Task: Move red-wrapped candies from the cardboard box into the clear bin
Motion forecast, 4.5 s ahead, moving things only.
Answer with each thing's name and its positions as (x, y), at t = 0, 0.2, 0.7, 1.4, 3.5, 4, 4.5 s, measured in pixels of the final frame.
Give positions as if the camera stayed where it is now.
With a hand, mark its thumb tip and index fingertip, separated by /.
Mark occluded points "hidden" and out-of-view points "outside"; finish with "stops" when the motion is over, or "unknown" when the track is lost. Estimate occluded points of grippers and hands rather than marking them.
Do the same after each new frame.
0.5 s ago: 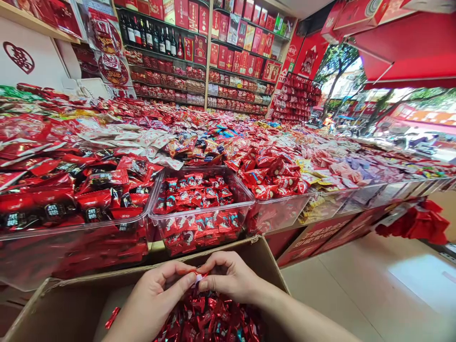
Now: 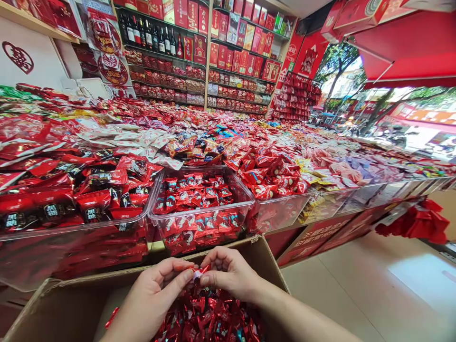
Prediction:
red-wrapped candy: (199, 274) (200, 267) (196, 268) (219, 179) hidden hidden hidden
red-wrapped candy: hidden hidden hidden hidden hidden (199, 289) (198, 278)
left hand: (195, 270)/(198, 268) (195, 270)/(195, 272) (195, 272)/(189, 254) (196, 278)/(200, 266) unknown
right hand: (199, 288)/(203, 269) (206, 278)/(207, 266) (207, 280)/(207, 249) (226, 181)/(224, 181) (223, 338)/(221, 338) (203, 290)/(208, 278) (197, 302)/(199, 287)

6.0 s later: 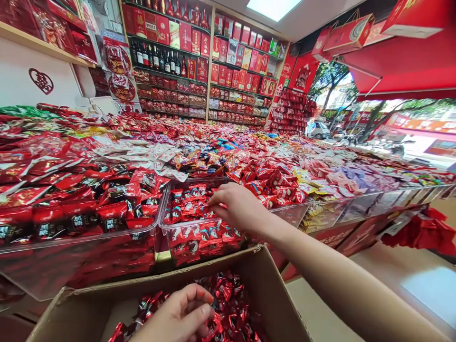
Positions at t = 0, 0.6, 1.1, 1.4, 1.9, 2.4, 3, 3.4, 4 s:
red-wrapped candy: hidden hidden hidden hidden hidden (199, 293) (194, 298) (194, 294) (184, 304)
left hand: (214, 302)/(212, 304) (212, 324)/(217, 323) unknown
right hand: (214, 209)/(208, 209) (204, 212)/(203, 213) (241, 341)/(228, 308) (237, 330)/(232, 326) (206, 305)/(207, 305) (220, 281)/(218, 269) (219, 282)/(214, 271) (218, 286)/(220, 266) (215, 302)/(221, 292)

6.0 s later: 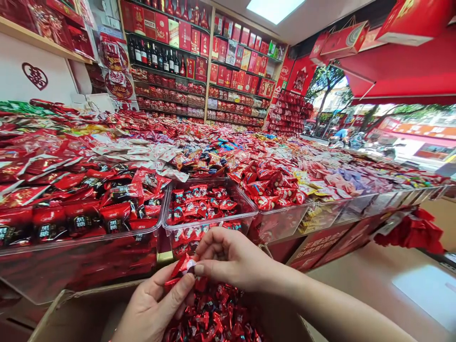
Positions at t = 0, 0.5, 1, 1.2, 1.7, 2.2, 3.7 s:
red-wrapped candy: (173, 280) (189, 271) (192, 268) (202, 279) (208, 280) (211, 271) (225, 200)
left hand: (196, 275)/(192, 264) (199, 271)/(195, 256) (202, 274)/(191, 246) (209, 283)/(203, 255) (212, 290)/(203, 279) (209, 285)/(198, 278) (214, 287)/(212, 292)
right hand: (195, 278)/(197, 265) (215, 198)/(211, 197) (203, 216)/(204, 225) (208, 275)/(209, 280) (216, 284)/(214, 280) (217, 273)/(219, 275) (234, 209)/(219, 197)

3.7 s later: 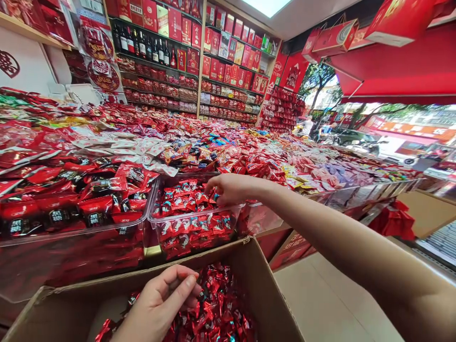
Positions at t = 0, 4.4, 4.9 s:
left hand: (199, 277)/(198, 282) (172, 341)/(183, 335) (192, 273)/(193, 273)
right hand: (221, 203)/(207, 192) (207, 308)/(194, 310) (183, 309)/(180, 268)

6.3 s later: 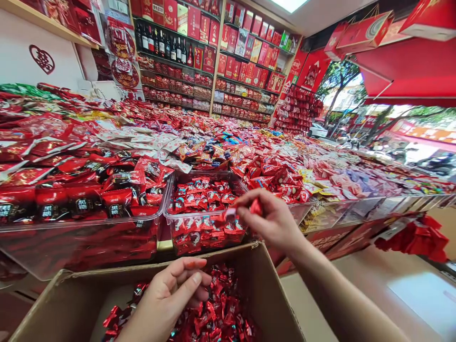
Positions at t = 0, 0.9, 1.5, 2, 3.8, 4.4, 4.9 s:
red-wrapped candy: (255, 207) (206, 273) (209, 273) (204, 267) hidden hidden hidden
left hand: (203, 270)/(204, 264) (203, 279)/(202, 256) (208, 272)/(206, 259) (200, 272)/(196, 253) unknown
right hand: (234, 212)/(234, 208) (218, 274)/(195, 231) (208, 282)/(210, 270) (215, 271)/(219, 264) (227, 185)/(225, 189) (199, 256)/(205, 251) (207, 339)/(200, 309)

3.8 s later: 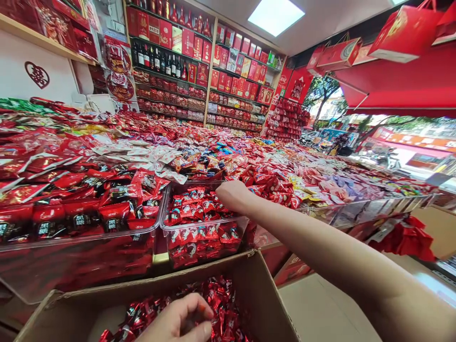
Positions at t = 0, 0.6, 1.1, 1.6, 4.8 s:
red-wrapped candy: hidden hidden (206, 319) (212, 298) hidden
right hand: (222, 195)/(221, 199) (197, 266)/(203, 261) outside/(199, 324) (218, 299)/(214, 291) (226, 214)/(225, 216)

